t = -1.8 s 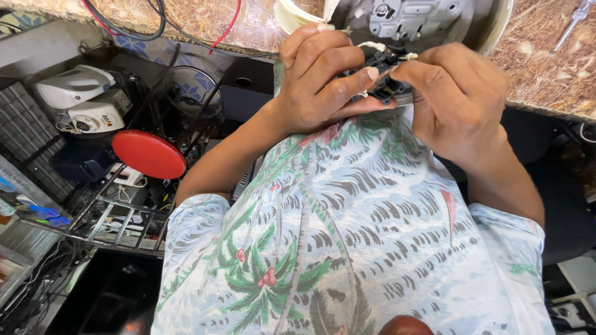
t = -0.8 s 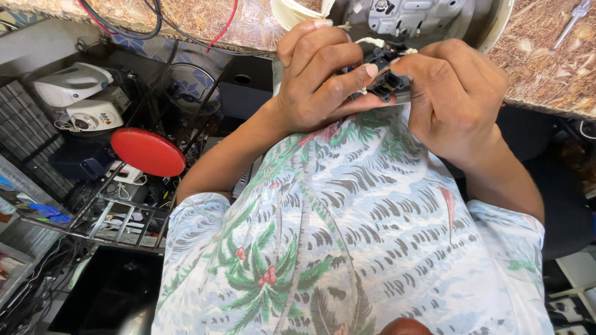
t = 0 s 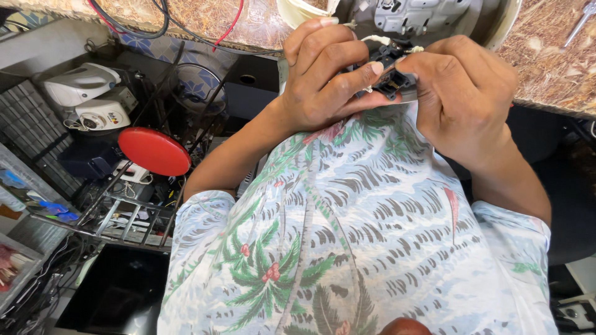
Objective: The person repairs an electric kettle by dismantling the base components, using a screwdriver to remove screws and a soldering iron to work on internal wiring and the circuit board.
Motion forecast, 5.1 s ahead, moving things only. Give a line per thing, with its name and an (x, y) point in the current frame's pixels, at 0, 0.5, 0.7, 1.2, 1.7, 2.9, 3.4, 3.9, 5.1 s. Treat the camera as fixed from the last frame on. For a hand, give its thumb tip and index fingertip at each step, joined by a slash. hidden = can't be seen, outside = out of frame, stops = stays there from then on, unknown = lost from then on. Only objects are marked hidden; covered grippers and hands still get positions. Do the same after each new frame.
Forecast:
left hand: (385, 102)/(374, 68) (389, 103)/(376, 68) (390, 104)/(377, 68) (394, 107)/(379, 72) (394, 110)/(378, 78) (389, 107)/(376, 72) stops
right hand: (431, 61)/(405, 61) (429, 74)/(413, 60) (429, 68)/(424, 60) (433, 61)/(417, 61) (436, 64)/(407, 67) (428, 54)/(403, 64) (433, 55)/(405, 62) (430, 56)/(403, 69) (430, 50)/(405, 58)

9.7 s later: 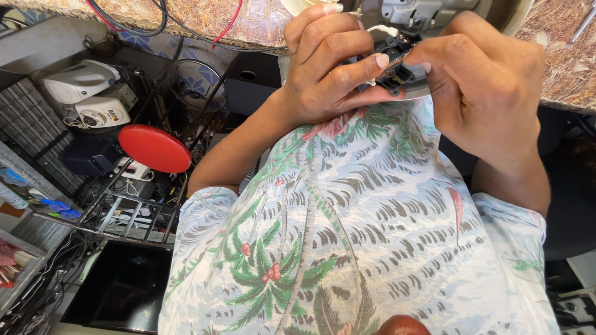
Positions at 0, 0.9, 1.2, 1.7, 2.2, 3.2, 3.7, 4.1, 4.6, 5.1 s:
black kettle switch assembly with white wires: (391, 61) (394, 74) (395, 71) (396, 71) (396, 70) (396, 69) (399, 68) (396, 77) stops
small thin metal blade: hidden hidden hidden hidden hidden hidden hidden (487, 89) (411, 95) (411, 87)
left hand: (391, 98)/(378, 61) (397, 105)/(385, 73) (396, 103)/(387, 68) (395, 103)/(386, 69) (393, 102)/(387, 65) (392, 101)/(386, 65) (397, 101)/(389, 65) (390, 113)/(376, 78) (380, 111)/(378, 81) (380, 112)/(381, 81)
right hand: (434, 49)/(412, 53) (439, 53)/(416, 68) (436, 47)/(414, 66) (431, 56)/(414, 71) (434, 54)/(416, 60) (438, 52)/(418, 59) (442, 53)/(419, 64) (517, 86)/(514, 82) (439, 88)/(423, 100) (440, 103)/(416, 90)

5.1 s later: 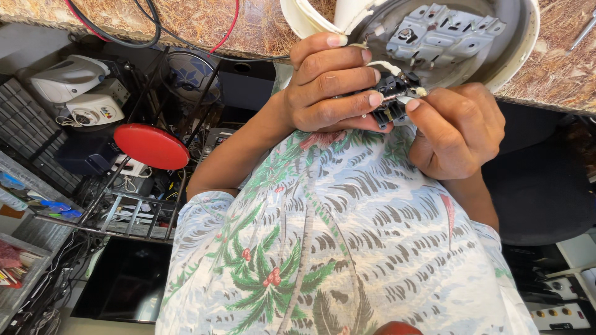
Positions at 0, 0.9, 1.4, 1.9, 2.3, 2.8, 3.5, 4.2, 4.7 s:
black kettle switch assembly with white wires: (389, 97) (391, 92) (391, 91) (391, 88) (391, 88) (390, 87) stops
small thin metal blade: (404, 100) (407, 94) (407, 92) (407, 90) (407, 89) (407, 89) (408, 85) stops
left hand: (375, 126)/(375, 97) (381, 126)/(381, 95) (381, 125)/(380, 93) (379, 123)/(379, 92) (381, 124)/(380, 92) (378, 123)/(379, 90) (379, 122)/(381, 86) (380, 118)/(380, 85) (378, 118)/(376, 84)
right hand: (433, 118)/(410, 103) (435, 110)/(411, 96) (440, 108)/(413, 92) (434, 105)/(414, 91) (436, 105)/(413, 90) (435, 99)/(412, 92) (436, 96)/(416, 86) (437, 83)/(417, 85) (435, 83)/(413, 85)

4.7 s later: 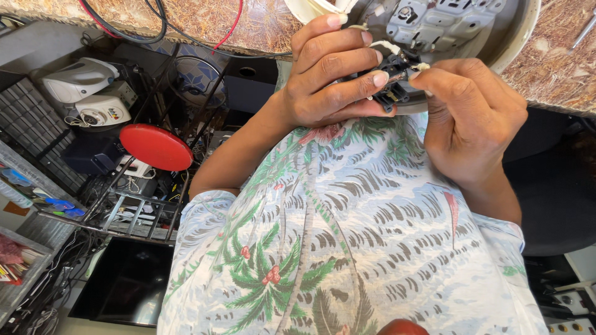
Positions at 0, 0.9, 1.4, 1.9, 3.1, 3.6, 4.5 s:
black kettle switch assembly with white wires: (390, 77) (391, 76) (391, 75) (388, 75) (387, 73) (385, 71) (382, 64)
right hand: (438, 76)/(417, 80) (436, 84)/(416, 77) (440, 80)/(416, 76) (444, 76)/(415, 79) (431, 76)/(411, 79) (435, 74)/(410, 76) (430, 103)/(414, 95)

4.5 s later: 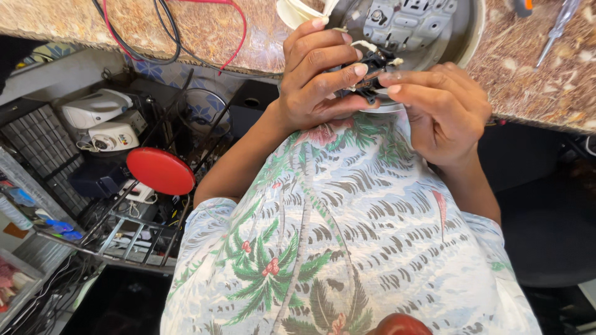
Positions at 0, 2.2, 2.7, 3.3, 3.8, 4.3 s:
black kettle switch assembly with white wires: (369, 74) (348, 59) (348, 59) (324, 53) (331, 57) (327, 59)
white spool of solder wire: hidden outside (256, 31) (239, 51) (251, 60) (242, 50)
left hand: (369, 106)/(360, 73) outside (306, 32)/(281, 14) (288, 62)/(264, 47) (282, 76)/(271, 49) (274, 72)/(274, 47)

